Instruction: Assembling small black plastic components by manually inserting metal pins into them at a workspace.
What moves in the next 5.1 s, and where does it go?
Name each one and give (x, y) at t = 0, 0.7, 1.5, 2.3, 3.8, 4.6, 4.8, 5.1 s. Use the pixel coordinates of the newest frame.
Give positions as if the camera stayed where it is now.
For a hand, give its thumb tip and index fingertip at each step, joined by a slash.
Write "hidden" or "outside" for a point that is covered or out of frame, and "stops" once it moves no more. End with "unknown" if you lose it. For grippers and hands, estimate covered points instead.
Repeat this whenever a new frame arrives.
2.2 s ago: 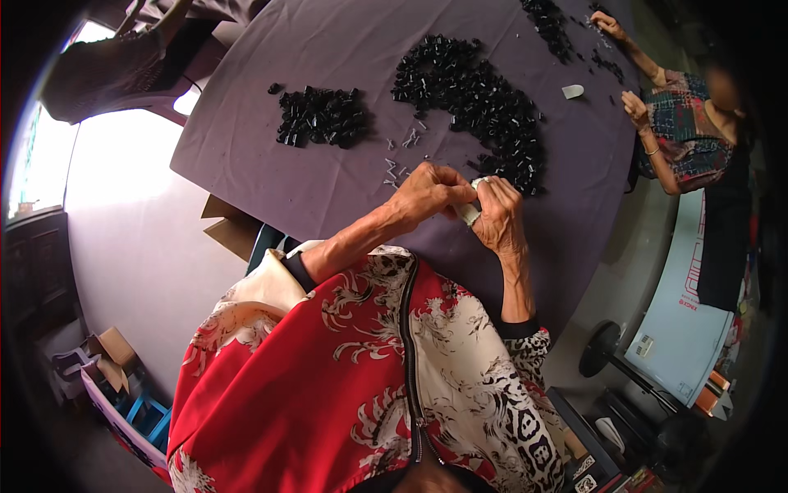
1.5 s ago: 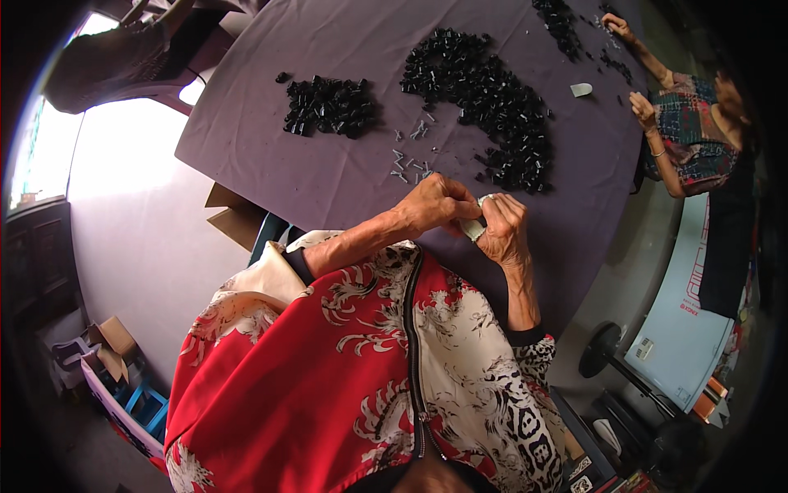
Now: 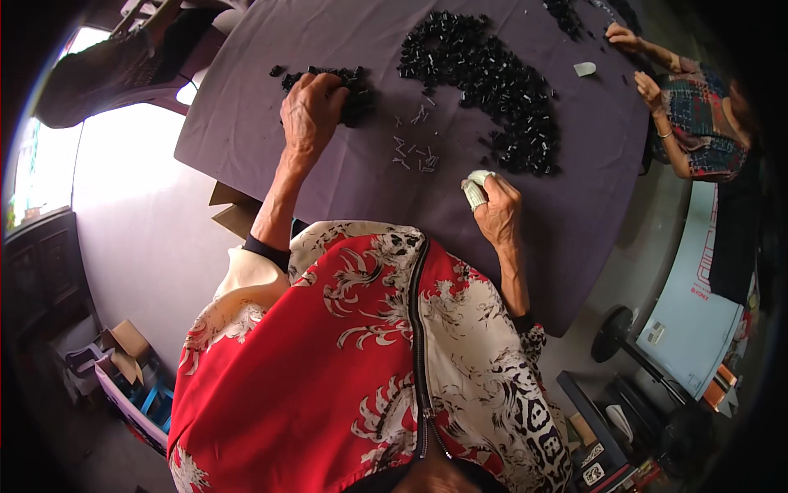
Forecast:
left hand: (342, 90)/(335, 80) (391, 187)/(394, 176) (394, 167)/(395, 156) (395, 174)/(397, 153) (397, 160)/(398, 144) (405, 160)/(413, 146) (415, 166)/(423, 153) (412, 164)/(422, 154)

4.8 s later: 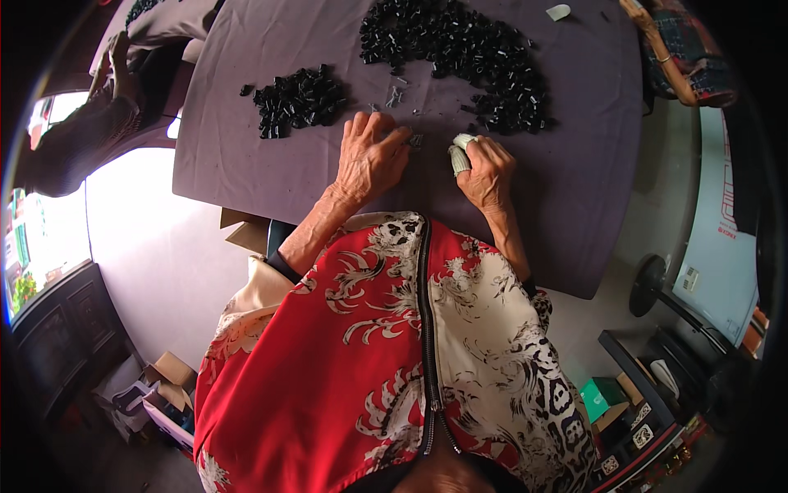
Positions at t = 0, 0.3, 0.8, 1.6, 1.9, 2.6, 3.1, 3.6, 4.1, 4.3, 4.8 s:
left hand: (404, 148)/(408, 133) (401, 147)/(408, 135) (403, 157)/(409, 145) (417, 169)/(420, 148) (417, 170)/(421, 150) (408, 158)/(406, 137) (415, 165)/(412, 141) (414, 165)/(411, 142) (385, 133)/(378, 113) (382, 126)/(379, 106) (403, 125)/(400, 103)

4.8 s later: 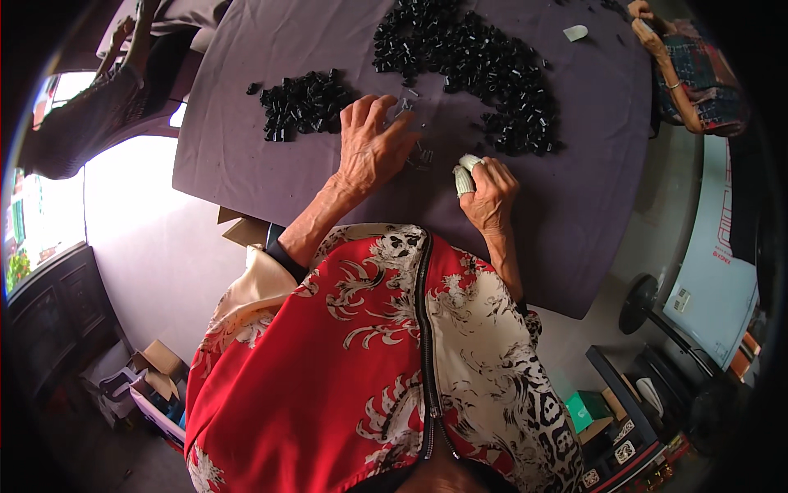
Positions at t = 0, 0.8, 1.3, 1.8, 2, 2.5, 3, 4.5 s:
right hand: (471, 181)/(472, 170) (467, 175)/(473, 170) (470, 182)/(471, 170) (470, 183)/(471, 168) (471, 181)/(473, 170) (457, 172)/(470, 169) (463, 165)/(472, 164) (473, 206)/(480, 192)

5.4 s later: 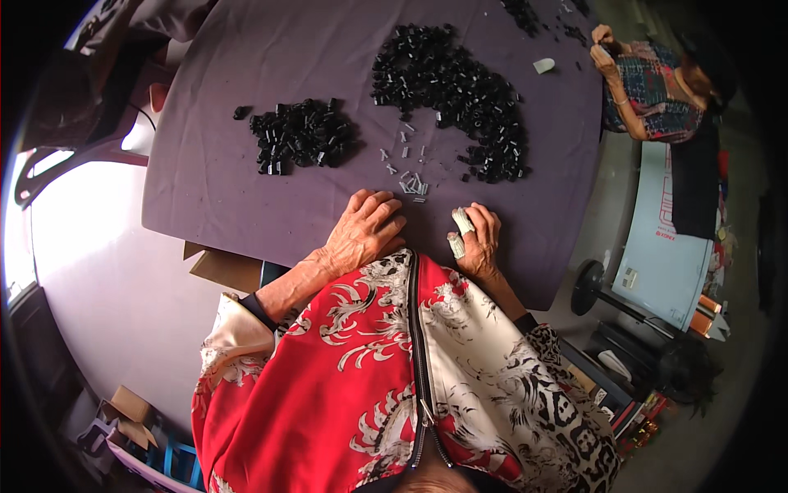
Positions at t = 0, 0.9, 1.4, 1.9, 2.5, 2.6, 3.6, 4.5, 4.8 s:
small black plastic component: hidden hidden hidden hidden hidden hidden hidden (395, 165) (396, 141)

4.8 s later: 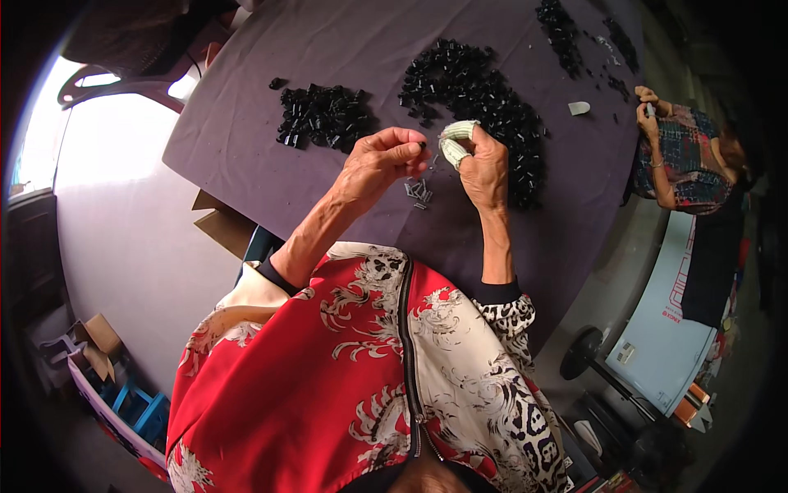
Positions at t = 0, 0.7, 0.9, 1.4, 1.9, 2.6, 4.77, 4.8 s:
small black plastic component: (422, 144) (433, 155) (435, 158) (423, 143) (410, 127) (400, 131) (420, 140) (423, 140)
small metal pin: (440, 139) (439, 155) (441, 158) hidden hidden (404, 127) (427, 138) (429, 138)
left hand: (413, 144)/(420, 141) (427, 154)/(434, 148) (428, 157)/(434, 152) (430, 158)/(436, 155) (404, 130)/(411, 126) (393, 132)/(399, 127) (416, 140)/(418, 139) (419, 140)/(422, 139)
right hand: (448, 145)/(447, 136) (448, 158)/(448, 134) (448, 160)/(448, 138) (448, 160)/(449, 140) (458, 154)/(456, 149) (434, 127)/(427, 119) (445, 134)/(448, 126) (447, 137)/(451, 128)

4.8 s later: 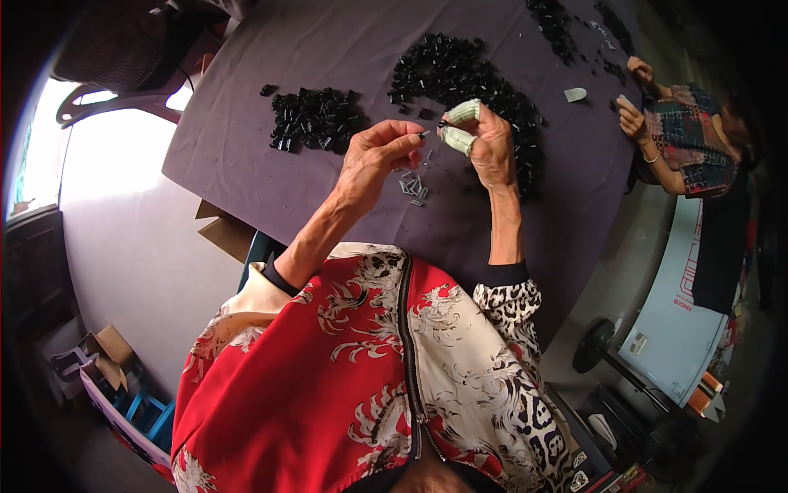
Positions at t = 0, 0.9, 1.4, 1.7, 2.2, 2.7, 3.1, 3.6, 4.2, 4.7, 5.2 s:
small black plastic component: (420, 136) (473, 141) (471, 141) (473, 142) (471, 142) (468, 146) (467, 155) (468, 163) hidden hidden hidden
small metal pin: (426, 133) (479, 140) (477, 139) hidden hidden hidden hidden hidden hidden hidden hidden
small black plastic sleeve: (442, 123) (494, 140) (484, 137) (482, 139) (476, 141) (472, 146) (470, 158) hidden hidden hidden hidden
left hand: (416, 135)/(419, 135) (466, 138)/(470, 135) (466, 145)/(472, 138) (466, 146)/(472, 139) (466, 143)/(469, 139) (458, 144)/(463, 150) (460, 152)/(463, 157) (464, 163)/(466, 170) (468, 178)/(469, 185) (476, 193)/(475, 201) (478, 202)/(476, 209)
right hand: (445, 131)/(448, 122) (501, 150)/(503, 134) (493, 151)/(493, 130) (490, 153)/(490, 133) (487, 153)/(485, 135) (474, 162)/(477, 143) (473, 168)/(475, 155) (467, 172)/(473, 160) (460, 186)/(476, 181) (457, 198)/(483, 195) (457, 208)/(483, 203)

